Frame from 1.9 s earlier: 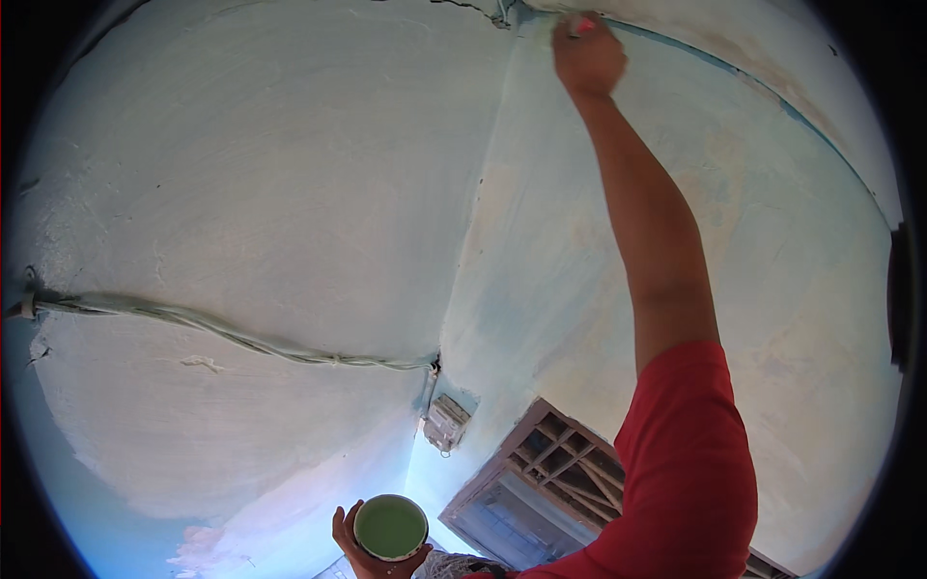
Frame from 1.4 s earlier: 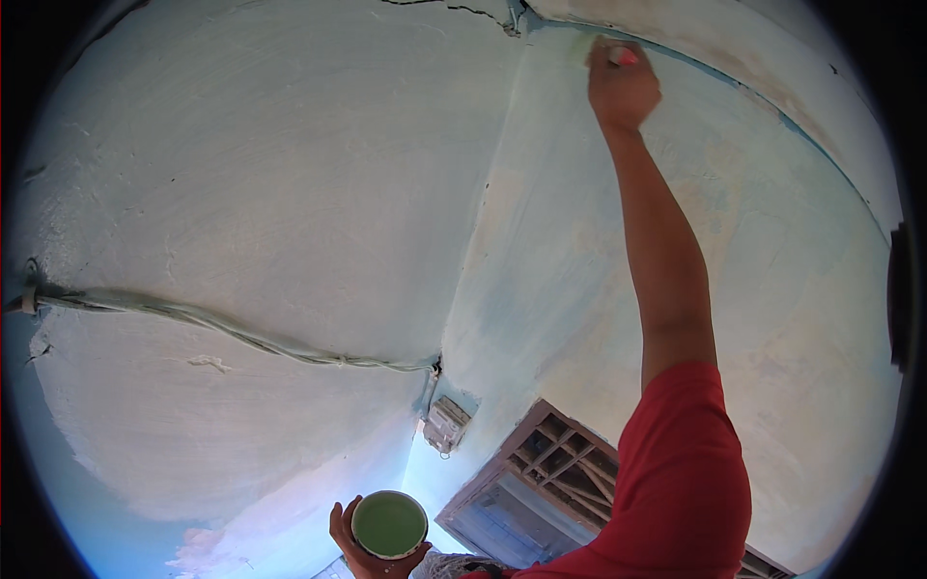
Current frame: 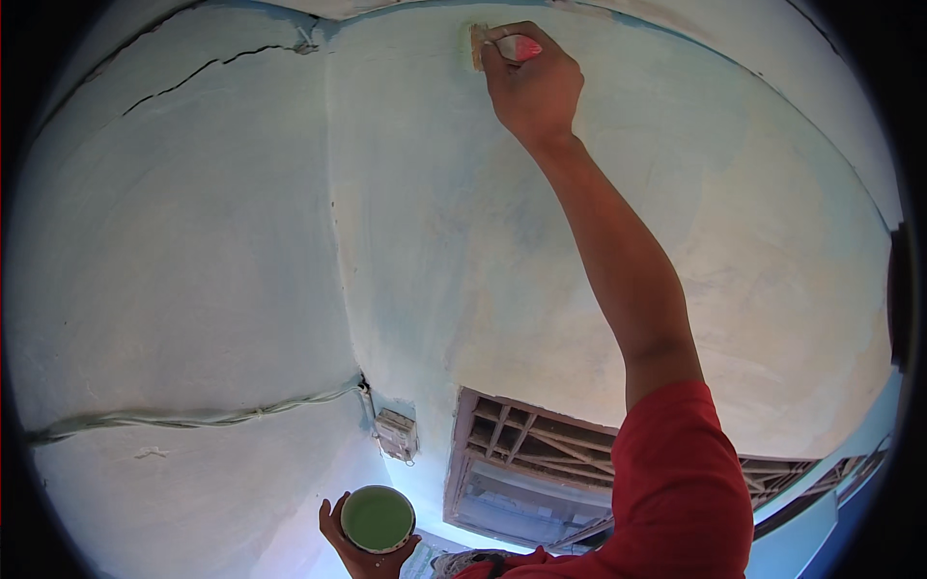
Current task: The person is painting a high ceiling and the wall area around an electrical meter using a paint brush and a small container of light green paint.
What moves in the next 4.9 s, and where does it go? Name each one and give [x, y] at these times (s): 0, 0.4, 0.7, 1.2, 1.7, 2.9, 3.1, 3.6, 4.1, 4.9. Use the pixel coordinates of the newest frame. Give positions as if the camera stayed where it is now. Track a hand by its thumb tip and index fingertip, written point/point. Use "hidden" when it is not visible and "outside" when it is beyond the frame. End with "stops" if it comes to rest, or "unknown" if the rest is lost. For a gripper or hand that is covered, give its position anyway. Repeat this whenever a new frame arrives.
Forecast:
paint brush with red-tipped handle: [501, 48] [708, 84] [588, 35] [692, 80] [725, 116] [720, 121] [769, 156] [397, 43] [821, 202] [837, 284]
small can of light green paint: [377, 518] [371, 516] [367, 513] [358, 512] hidden [364, 521] [361, 521] [369, 521] [355, 512] [368, 499]
right hand: [512, 39]/[521, 35] [698, 68]/[704, 75] [599, 35]/[609, 34] [692, 78]/[700, 76] [714, 110]/[725, 112] [718, 111]/[728, 116] [759, 140]/[768, 145] [389, 43]/[401, 39] [816, 185]/[823, 196] [842, 287]/[845, 288]

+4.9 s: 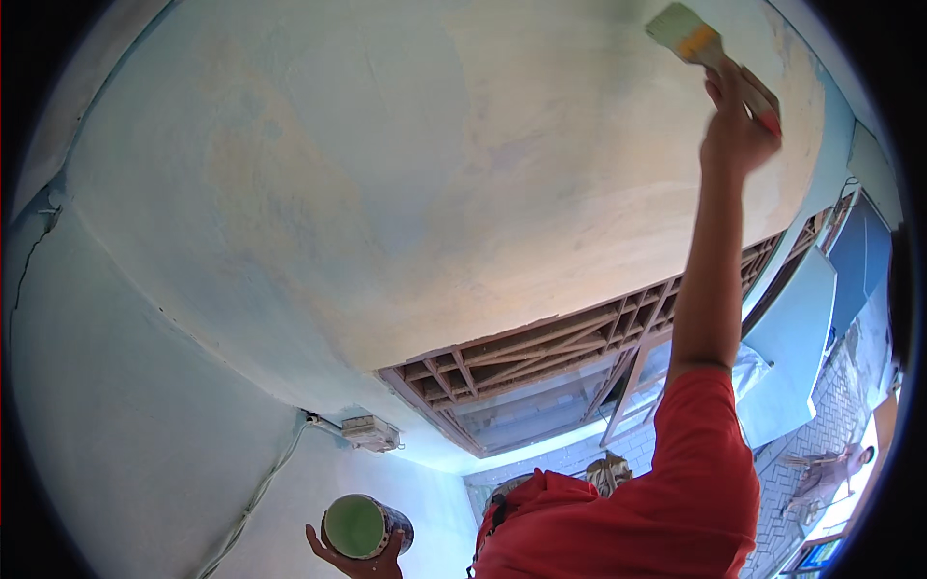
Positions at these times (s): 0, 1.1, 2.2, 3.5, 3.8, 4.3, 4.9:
paint brush with red-tipped handle: [717, 64] [473, 449] [624, 462] [627, 469] [627, 467] [629, 464] [636, 454]
small can of light green paint: [362, 527] [384, 557] [402, 477] [578, 391] [597, 386] [604, 398] [565, 425]
left hand: [400, 533]/[310, 524] [423, 551]/[344, 563] [426, 495]/[359, 455] [587, 422]/[557, 358] [603, 418]/[583, 353] [604, 428]/[595, 366] [565, 452]/[554, 395]
right hand: [726, 65]/[730, 66] [483, 424]/[489, 437] [610, 468]/[618, 477] [622, 474]/[625, 483] [622, 474]/[625, 482] [623, 472]/[627, 479] [631, 460]/[632, 471]

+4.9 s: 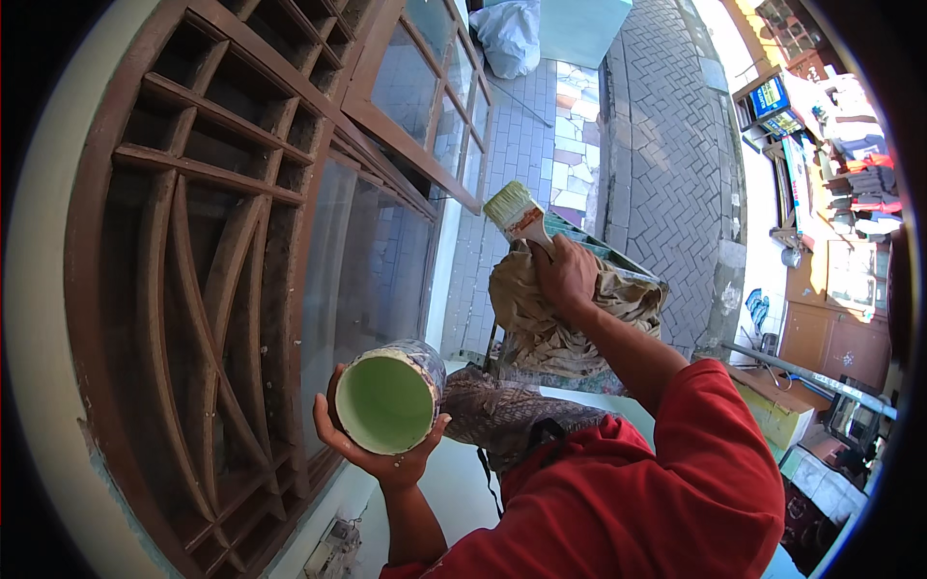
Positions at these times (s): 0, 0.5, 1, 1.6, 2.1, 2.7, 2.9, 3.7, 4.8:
paint brush with red-tipped handle: [532, 229] [528, 224] [526, 223] [527, 226] [520, 227] [526, 217] [530, 198] [337, 539] [300, 534]
small can of light green paint: [390, 398] [412, 400] [443, 391] [479, 295] [481, 331] [467, 416] [418, 488] [396, 574] [392, 571]
left hand: [445, 421]/[316, 397] [461, 423]/[329, 387] [487, 421]/[358, 368] [528, 345]/[391, 255] [542, 362]/[394, 318] [533, 428]/[390, 412] [494, 484]/[348, 494] [427, 555]/outside [428, 553]/outside
right hand: [536, 246]/[554, 252] [531, 242]/[549, 250] [530, 242]/[547, 249] [527, 246]/[543, 251] [525, 248]/[543, 253] [524, 238]/[542, 248] [522, 231]/[534, 224] [356, 531]/[336, 530] [313, 519]/[322, 520]

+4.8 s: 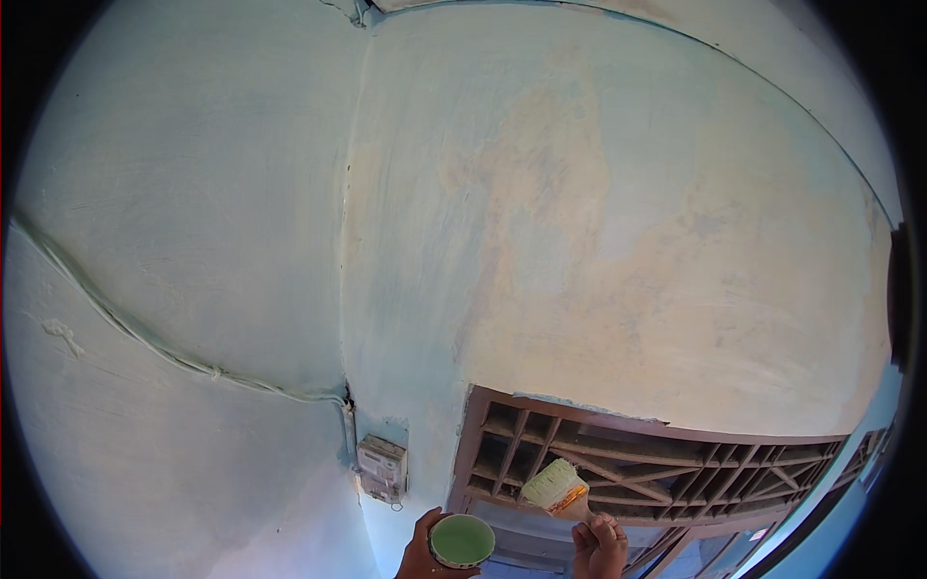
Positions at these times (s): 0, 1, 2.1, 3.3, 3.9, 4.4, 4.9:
paint brush with red-tipped handle: [575, 507] [664, 165] [603, 544] hidden hidden hidden hidden
small can of light green paint: [461, 541] [440, 543] [462, 554] outside outside outside hidden
left hand: [481, 573]/[436, 507] [460, 574]/[415, 514] outside/[450, 524] outside outside outside outside
right hand: [599, 519]/[600, 524] [681, 184]/[689, 179] [629, 546]/[626, 553] unknown

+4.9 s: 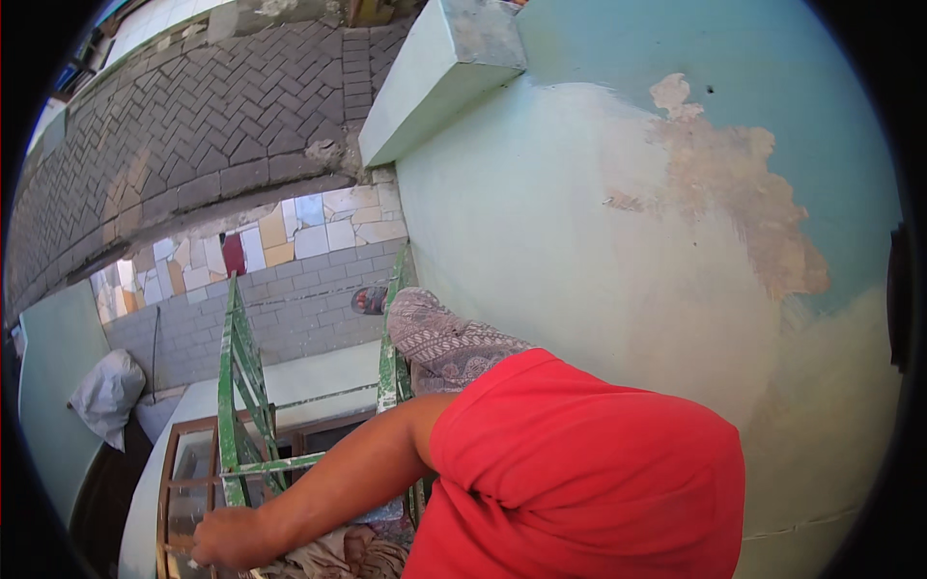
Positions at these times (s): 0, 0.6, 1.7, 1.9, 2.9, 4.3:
paint brush with red-tipped handle: [185, 547] hidden [183, 522] [177, 513] hidden outside
small can of light green paint: hidden hidden outside outside [559, 542] [606, 501]
left hand: [273, 567]/outside [266, 561]/outside outside outside [540, 540]/[580, 540] [582, 504]/[629, 492]
right hand: [225, 562]/[221, 558] [202, 551]/[198, 552] [175, 524]/[159, 514] [173, 520]/[155, 499] unknown

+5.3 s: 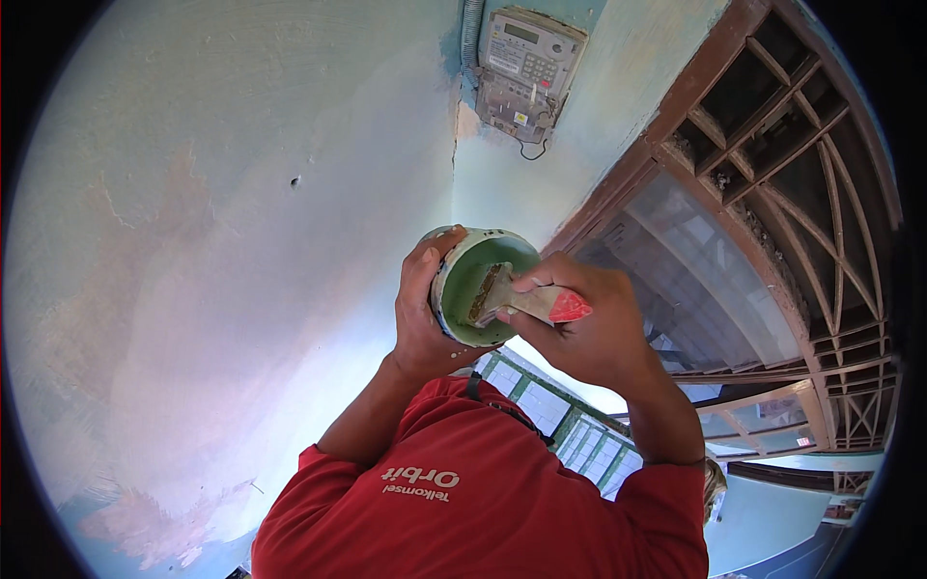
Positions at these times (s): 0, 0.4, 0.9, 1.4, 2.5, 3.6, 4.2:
paint brush with red-tipped handle: [521, 298] [527, 294] [552, 283] [518, 292] [540, 278] [550, 269] [539, 260]
small can of light green paint: [481, 287] [486, 284] [488, 279] [490, 278] [483, 278] [508, 274] [499, 262]
left hand: [514, 328]/[425, 244] [519, 324]/[431, 253] [512, 316]/[438, 246] [511, 314]/[455, 243] [508, 319]/[444, 234] [529, 318]/[477, 228] [518, 293]/[464, 222]
right hand: [508, 316]/[527, 285] [514, 312]/[531, 281] [545, 307]/[569, 280] [506, 308]/[525, 283] [543, 279]/[556, 277] [546, 272]/[544, 262] [550, 266]/[554, 257]

